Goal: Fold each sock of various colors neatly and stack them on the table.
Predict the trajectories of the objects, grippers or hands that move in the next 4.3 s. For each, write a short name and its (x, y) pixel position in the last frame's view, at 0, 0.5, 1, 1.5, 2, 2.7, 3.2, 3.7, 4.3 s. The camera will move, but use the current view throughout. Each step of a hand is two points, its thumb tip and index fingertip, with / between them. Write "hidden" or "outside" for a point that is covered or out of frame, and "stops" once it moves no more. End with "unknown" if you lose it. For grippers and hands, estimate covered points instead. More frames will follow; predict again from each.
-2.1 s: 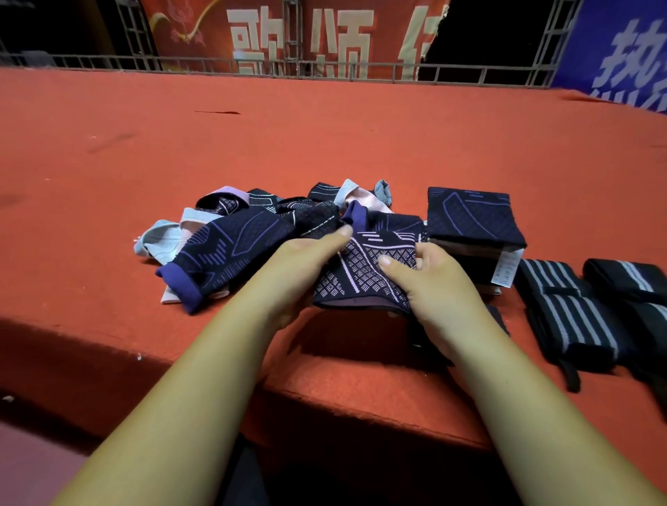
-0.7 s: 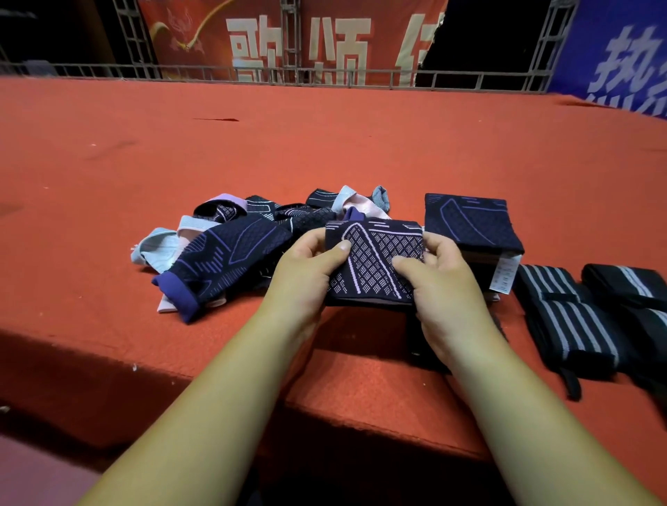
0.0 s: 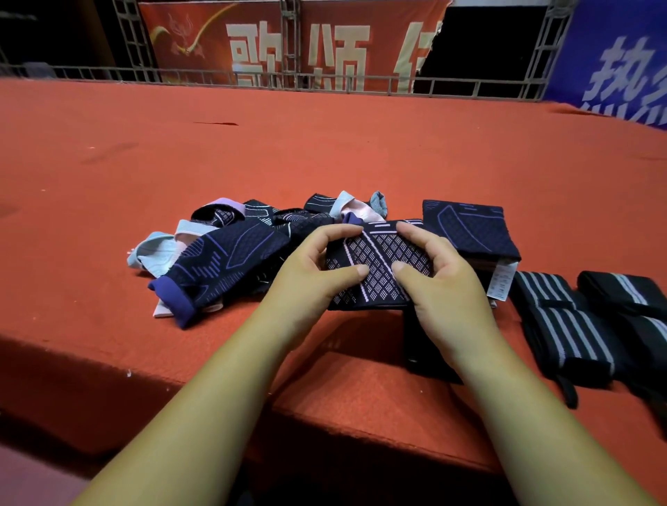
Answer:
dark sock with lilac lattice pattern: (377, 267) (395, 265) (471, 318) (485, 344) (471, 348) (487, 343) stops
navy sock with purple cuff: (224, 261) (224, 261) (224, 261) (224, 261) (224, 261) (209, 265) (211, 266) (312, 266) (362, 269)
left hand: (365, 272)/(362, 233) (376, 268)/(369, 228) (439, 312)/(426, 279) (436, 327)/(424, 307) (427, 322)/(420, 314) (282, 275)/(284, 260) (276, 259)/(273, 222) (294, 241)/(290, 207) (334, 266)/(349, 257)
right hand: (396, 263)/(398, 223) (402, 266)/(410, 223) (473, 313)/(471, 281) (477, 331)/(468, 303) (465, 311)/(466, 300) (368, 279)/(350, 279) (352, 287)/(336, 288) (340, 278)/(349, 251) (389, 258)/(394, 240)

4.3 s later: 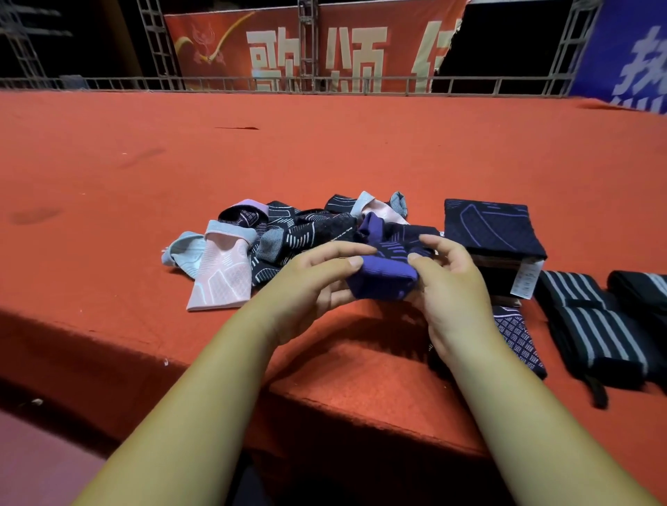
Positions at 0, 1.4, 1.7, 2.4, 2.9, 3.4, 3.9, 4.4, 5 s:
navy sock with purple cuff: (386, 266) (384, 279) (394, 269) (390, 263) (404, 259) (387, 292) (411, 307) (405, 299) (400, 291)
left hand: (358, 263)/(372, 254) (351, 263)/(344, 251) (353, 250)/(353, 239) (356, 228)/(367, 213) (375, 236)/(379, 230) (353, 215)/(368, 232) (387, 270)/(391, 247) (380, 259)/(384, 240) (379, 252)/(385, 233)
right hand: (411, 256)/(416, 238) (427, 267)/(417, 256) (438, 255)/(430, 243) (422, 250)/(413, 226) (460, 226)/(448, 209) (410, 266)/(426, 225) (432, 250)/(431, 242) (414, 264)/(418, 236) (414, 259)/(414, 242)

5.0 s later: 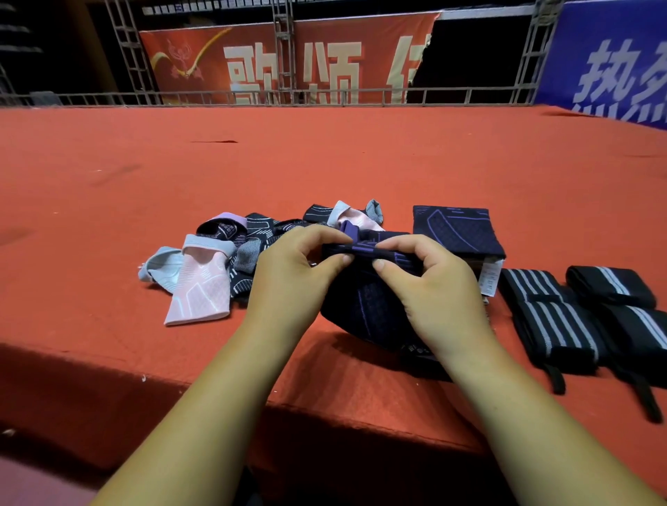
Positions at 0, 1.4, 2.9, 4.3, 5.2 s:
navy sock with purple cuff: (365, 294) (449, 295) (479, 325) stops
black sock with white lines and grey cuff: (255, 250) (255, 250) (295, 250) (330, 252) (334, 267)
left hand: (347, 258)/(352, 241) (430, 262)/(414, 277) (323, 288)/(321, 284) (313, 248)/(325, 249) (327, 256)/(314, 256)
right hand: (381, 263)/(379, 247) (485, 257)/(470, 270) (397, 282)/(389, 285) (370, 253)/(355, 247) (372, 264)/(373, 262)

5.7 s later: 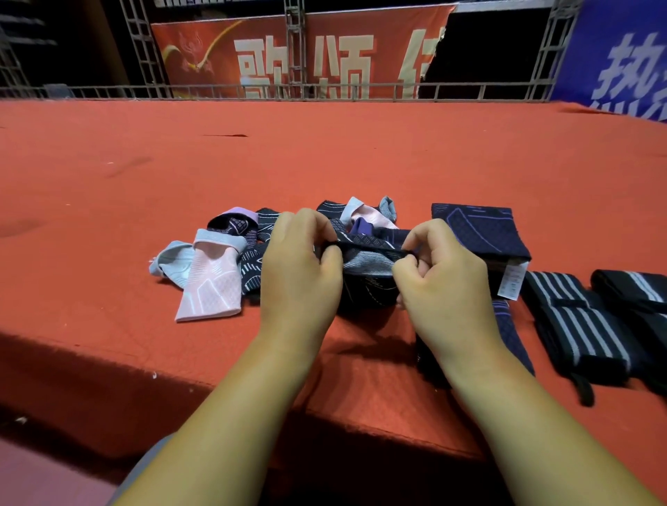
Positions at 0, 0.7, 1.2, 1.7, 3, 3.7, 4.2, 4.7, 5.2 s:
black sock with white lines and grey cuff: (367, 276) (378, 264) (377, 257) (385, 300) (378, 289) (433, 274) (488, 291) (484, 318) (471, 332)
left hand: (324, 254)/(330, 242) (343, 240)/(361, 206) (346, 216)/(357, 216) (348, 218)/(363, 240) (364, 261)/(368, 235) (404, 221)/(402, 232) (466, 243)/(446, 262) (454, 292)/(431, 268) (446, 311)/(434, 301)
right hand: (413, 265)/(408, 255) (422, 251)/(400, 239) (423, 202)/(404, 233) (425, 208)/(430, 260) (394, 264)/(396, 241) (459, 227)/(458, 224) (520, 252)/(515, 252) (497, 287)/(512, 278) (484, 306)/(494, 301)

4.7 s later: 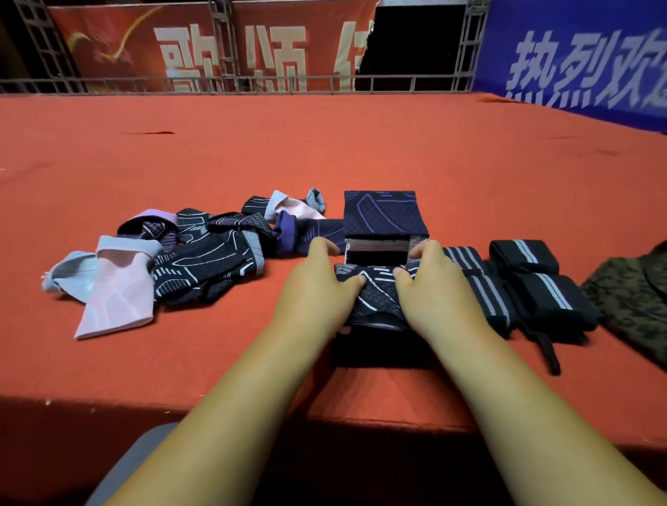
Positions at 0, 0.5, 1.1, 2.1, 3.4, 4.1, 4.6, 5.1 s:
black sock with white lines and grey cuff: (377, 295) (370, 311) (369, 304) stops
pink sock with pale blue cuff: (119, 289) (119, 289) (119, 289) hidden (258, 301) (269, 300) (291, 302) (278, 313)
left hand: (361, 275)/(340, 254) (359, 293)/(348, 285) (238, 277)/(238, 273) (142, 271)/(162, 247) (202, 253)/(206, 246) (187, 241)/(203, 246) (215, 239)/(235, 250) (187, 226)/(214, 239)
right hand: (400, 266)/(413, 256) (392, 285)/(402, 279) (273, 263)/(267, 269) (207, 283)/(194, 306) (267, 261)/(250, 269) (268, 250)/(263, 258) (281, 249)/(274, 257) (271, 262)/(254, 263)

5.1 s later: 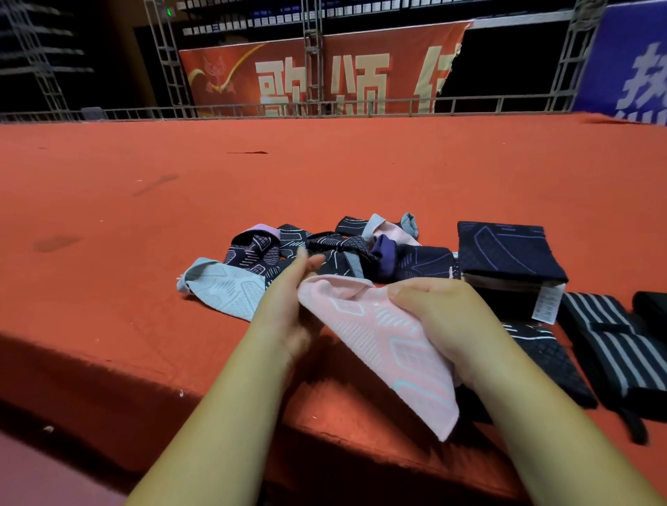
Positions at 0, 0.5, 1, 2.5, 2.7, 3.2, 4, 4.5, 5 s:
pink sock with pale blue cuff: (388, 342) (393, 358) (379, 356) (399, 334) (396, 325) (372, 313) (368, 301) (420, 302) (519, 302)
left hand: (311, 246)/(331, 260) (354, 278)/(354, 301) (338, 251)/(353, 258) (357, 261)/(365, 284) (377, 303)/(381, 296) (358, 269)/(365, 259) (357, 277)/(359, 255) (404, 253)/(400, 259) (511, 282)/(491, 284)
right hand: (394, 292)/(379, 291) (390, 292)/(378, 295) (371, 280)/(377, 308) (413, 258)/(407, 269) (434, 258)/(419, 269) (402, 276)/(391, 265) (389, 275)/(385, 262) (455, 255)/(449, 247) (536, 294)/(554, 259)

